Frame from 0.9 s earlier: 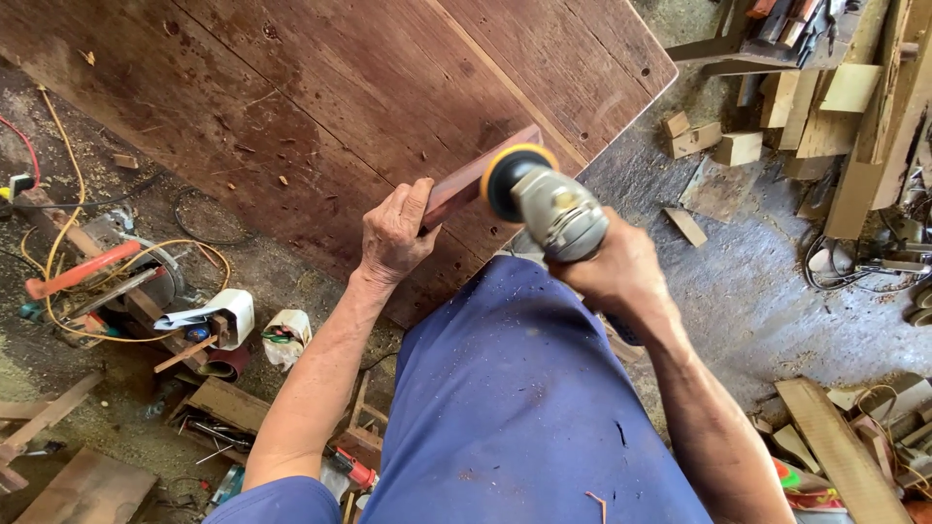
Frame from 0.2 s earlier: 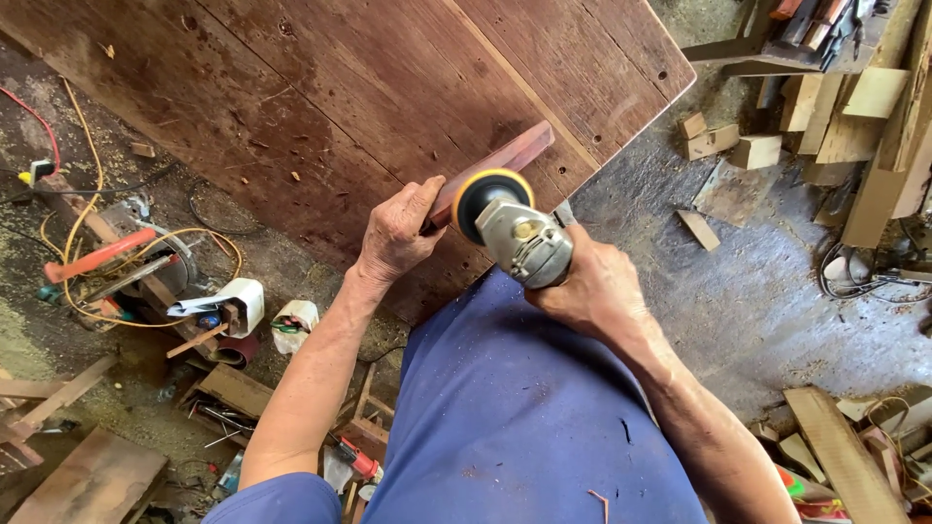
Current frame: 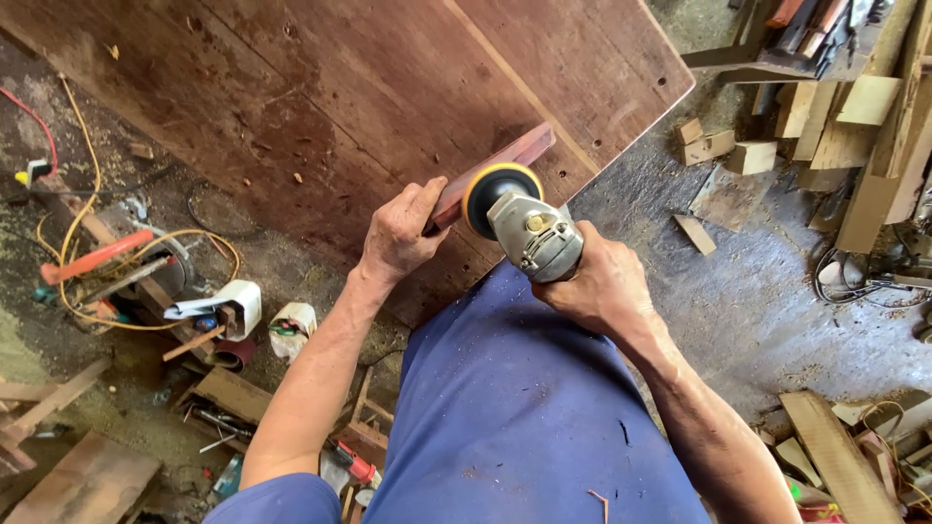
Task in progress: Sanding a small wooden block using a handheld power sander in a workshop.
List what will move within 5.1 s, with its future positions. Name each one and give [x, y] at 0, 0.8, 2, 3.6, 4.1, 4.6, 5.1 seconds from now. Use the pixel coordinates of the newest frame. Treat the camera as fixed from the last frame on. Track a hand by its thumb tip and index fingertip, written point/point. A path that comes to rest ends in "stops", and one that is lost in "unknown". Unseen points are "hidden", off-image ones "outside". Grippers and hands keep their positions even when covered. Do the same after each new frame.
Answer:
handheld power sander with orange disc: [536, 240] [646, 245] [790, 184] [641, 416] [577, 417] [483, 426] [448, 427]
black power cord: hidden [590, 257] [509, 335] [474, 366] [447, 364] [349, 347] [381, 369]
left hand: [446, 213]/[443, 180] [454, 224]/[434, 184] [372, 407]/[358, 394] outside outside outside [317, 379]/[394, 372]
right hand: [526, 284]/[567, 249] [598, 283]/[634, 254] [849, 145]/[781, 136] [675, 424]/[685, 385] [624, 413]/[635, 386] [444, 436]/[470, 416] [462, 451]/[478, 404]

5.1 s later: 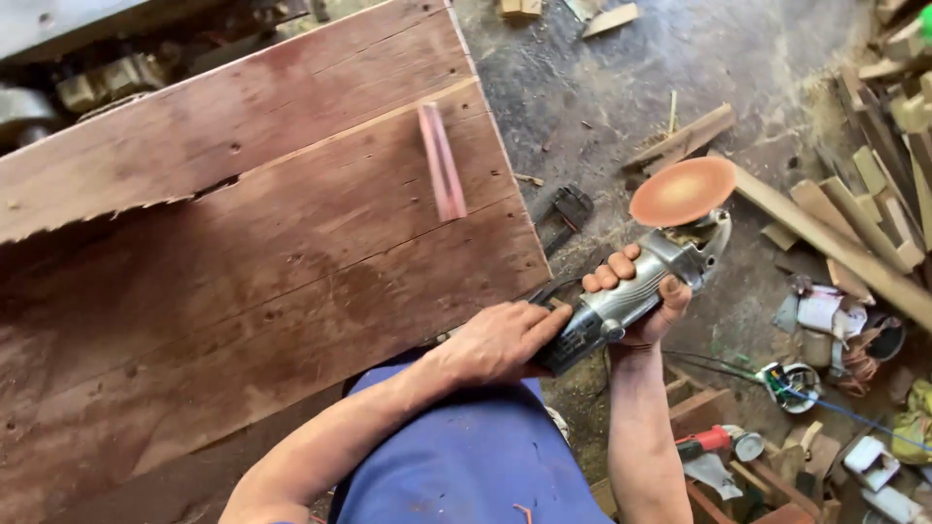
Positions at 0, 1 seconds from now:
small reddish wooden block: [441, 160] [280, 212]
handheld power sander with orange disc: [641, 284] [522, 288]
black power cord: [564, 317] [624, 298]
left hand: [552, 372]/[571, 307] [295, 254]/[291, 205]
right hand: [668, 280]/[633, 251] [508, 324]/[536, 294]

